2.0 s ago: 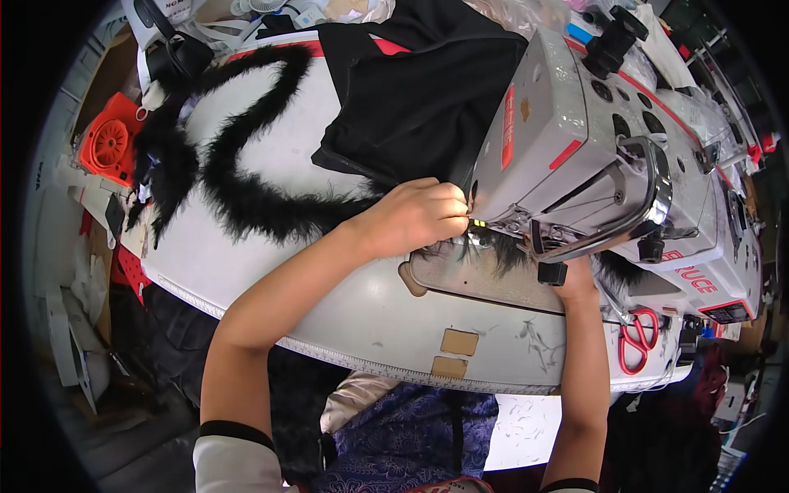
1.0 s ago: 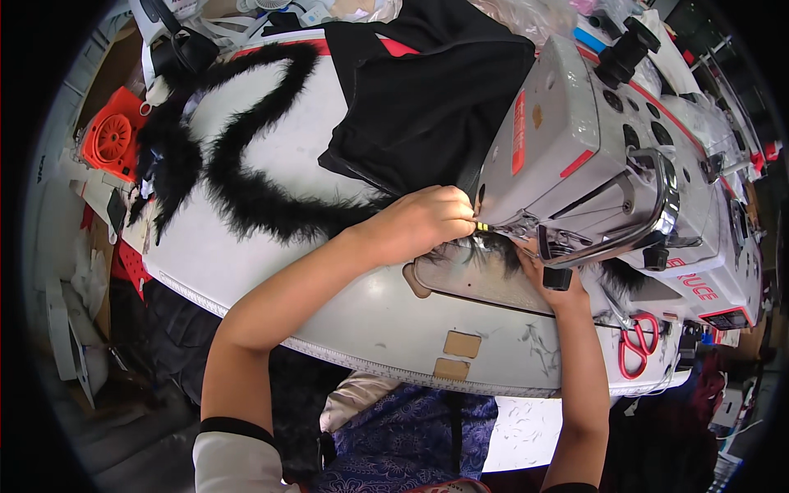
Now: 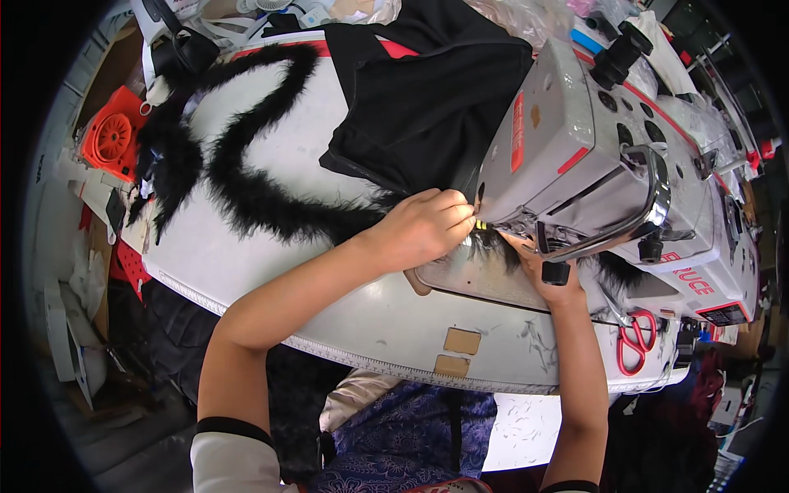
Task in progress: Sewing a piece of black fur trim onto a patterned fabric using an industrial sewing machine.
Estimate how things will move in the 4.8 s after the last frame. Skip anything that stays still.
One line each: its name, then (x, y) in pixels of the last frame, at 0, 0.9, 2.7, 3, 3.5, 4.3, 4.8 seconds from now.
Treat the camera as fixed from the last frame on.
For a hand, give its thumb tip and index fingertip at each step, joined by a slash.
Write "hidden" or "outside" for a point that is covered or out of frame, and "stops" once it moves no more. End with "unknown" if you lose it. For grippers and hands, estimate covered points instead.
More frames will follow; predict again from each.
black fur trim: (256, 205) (262, 201) (268, 206) (267, 206) (279, 208) (299, 186) (300, 185)
left hand: (450, 239)/(466, 223) (441, 216)/(457, 199) (431, 211)/(457, 195) (436, 218)/(453, 210) (392, 249)/(417, 237) (450, 213)/(451, 209) (416, 214)/(422, 201)
right hand: (520, 244)/(505, 222) (499, 248)/(503, 235) (507, 243)/(504, 237) (510, 262)/(521, 244) (496, 271)/(494, 238) (494, 273)/(492, 242) (498, 278)/(498, 244)

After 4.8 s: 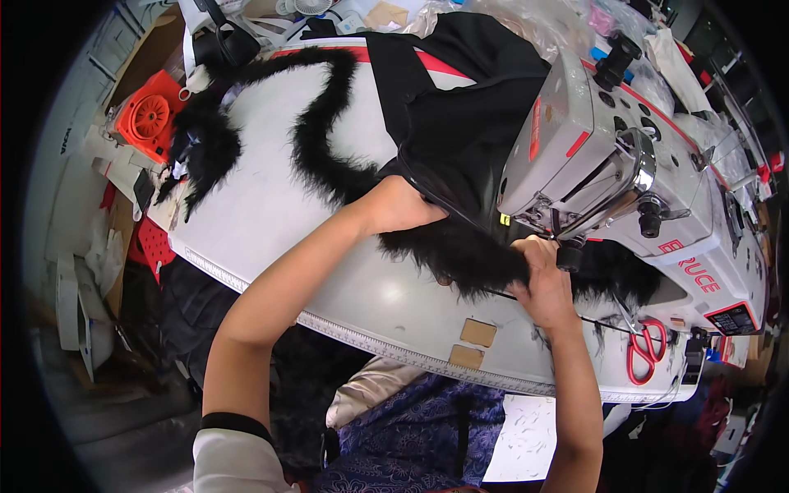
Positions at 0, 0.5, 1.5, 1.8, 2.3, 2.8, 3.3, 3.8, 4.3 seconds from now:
black fur trim: (335, 176) (328, 161) (309, 190) (314, 207) (320, 205) (322, 205) (317, 202) (304, 201) (314, 201)
left hand: (442, 212)/(449, 200) (284, 132)/(284, 134) (478, 246)/(476, 234) (465, 213)/(474, 178) (461, 227)/(469, 196) (475, 258)/(484, 249) (473, 249)/(488, 241) (465, 241)/(483, 239) (459, 242)/(481, 236)
right hand: (516, 280)/(518, 245) (519, 273)/(519, 251) (508, 271)/(512, 254) (522, 246)/(534, 243) (537, 256)/(544, 248) (521, 285)/(526, 262) (527, 283)/(522, 255) (532, 269)/(518, 250) (536, 272)/(510, 250)

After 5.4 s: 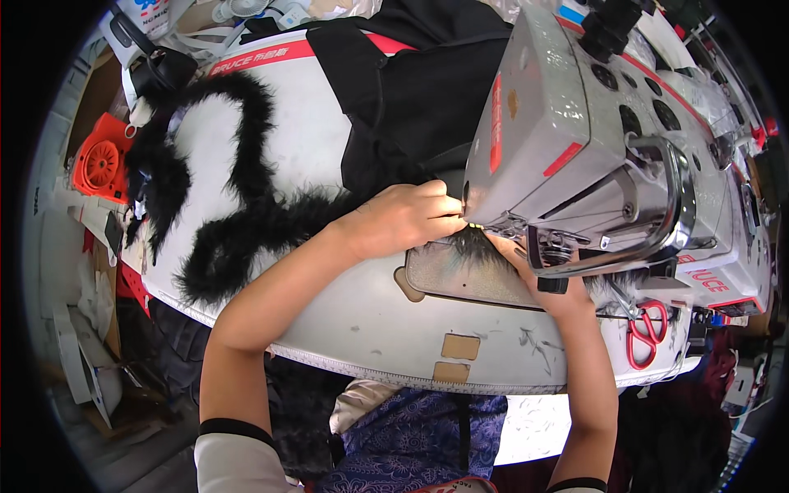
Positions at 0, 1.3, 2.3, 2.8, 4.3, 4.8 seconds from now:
left hand: (440, 233)/(459, 223) (445, 217)/(446, 206) (458, 235)/(449, 222) (455, 248)/(457, 232) (453, 245)/(459, 236) (442, 250)/(459, 239)
right hand: (522, 265)/(504, 235) (522, 271)/(520, 246) (494, 260)/(487, 236) (496, 260)/(489, 240) (489, 249)/(488, 232) (501, 266)/(483, 242)

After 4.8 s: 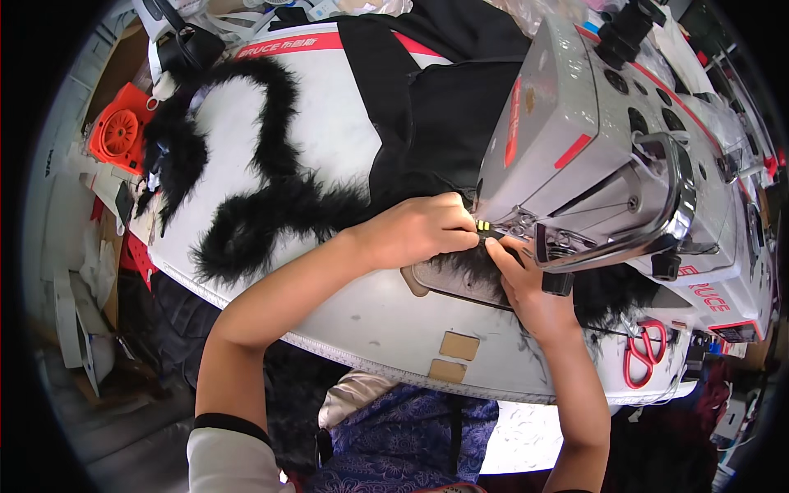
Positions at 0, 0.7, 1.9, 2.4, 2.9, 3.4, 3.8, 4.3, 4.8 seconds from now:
black fur trim: (290, 203) (288, 204) (289, 202) (291, 204) (300, 191) (306, 197) stops
left hand: (450, 249)/(468, 239) (455, 235)/(469, 226) (454, 233)/(467, 225) (457, 246)/(466, 238) (467, 226)/(467, 217) (460, 262)/(465, 252) (448, 275)/(457, 267) (441, 274)/(457, 264) (454, 243)/(465, 237)
right hand: (507, 271)/(491, 245) (508, 249)/(503, 238) (515, 253)/(501, 231) (514, 265)/(499, 244) (519, 266)/(516, 238) (519, 287)/(509, 258) (503, 284)/(491, 266) (504, 285)/(489, 268) (517, 261)/(501, 237)

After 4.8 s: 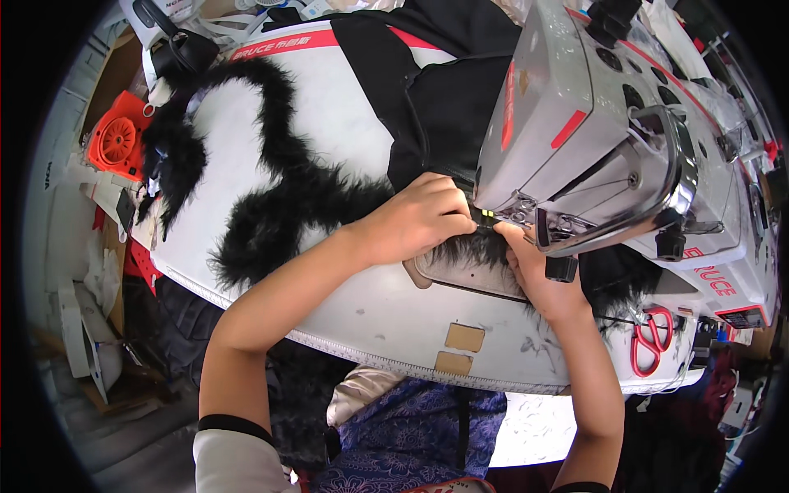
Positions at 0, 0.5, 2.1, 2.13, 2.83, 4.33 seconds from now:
left hand: (456, 234)/(467, 228) (457, 221)/(469, 216) (456, 218)/(472, 209) (456, 218)/(471, 209) (461, 240)/(470, 226) (462, 257)/(460, 247)
right hand: (520, 250)/(503, 227) (522, 247)/(510, 223) (522, 234)/(508, 211) (523, 235)/(509, 211) (515, 256)/(506, 228) (540, 267)/(529, 245)

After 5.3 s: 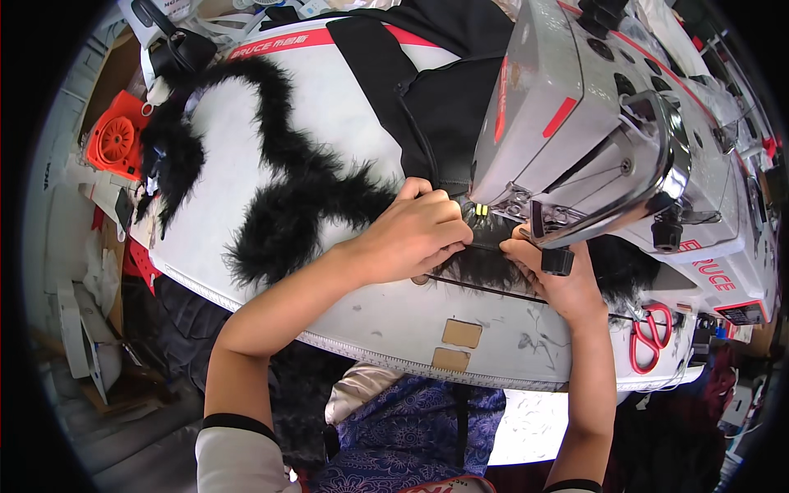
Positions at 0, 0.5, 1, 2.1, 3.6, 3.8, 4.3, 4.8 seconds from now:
left hand: (455, 248)/(455, 245) (442, 255)/(455, 249) (453, 228)/(455, 219) (451, 222)/(469, 208) (466, 240)/(451, 234) (474, 244)/(454, 236) (450, 238)/(452, 229) (444, 247)/(452, 239)
right hand: (516, 250)/(526, 252) (518, 268)/(506, 253) (516, 237)/(509, 225) (521, 240)/(498, 220) (539, 256)/(545, 260) (506, 253)/(510, 240) (509, 248)/(500, 230) (502, 249)/(495, 227)

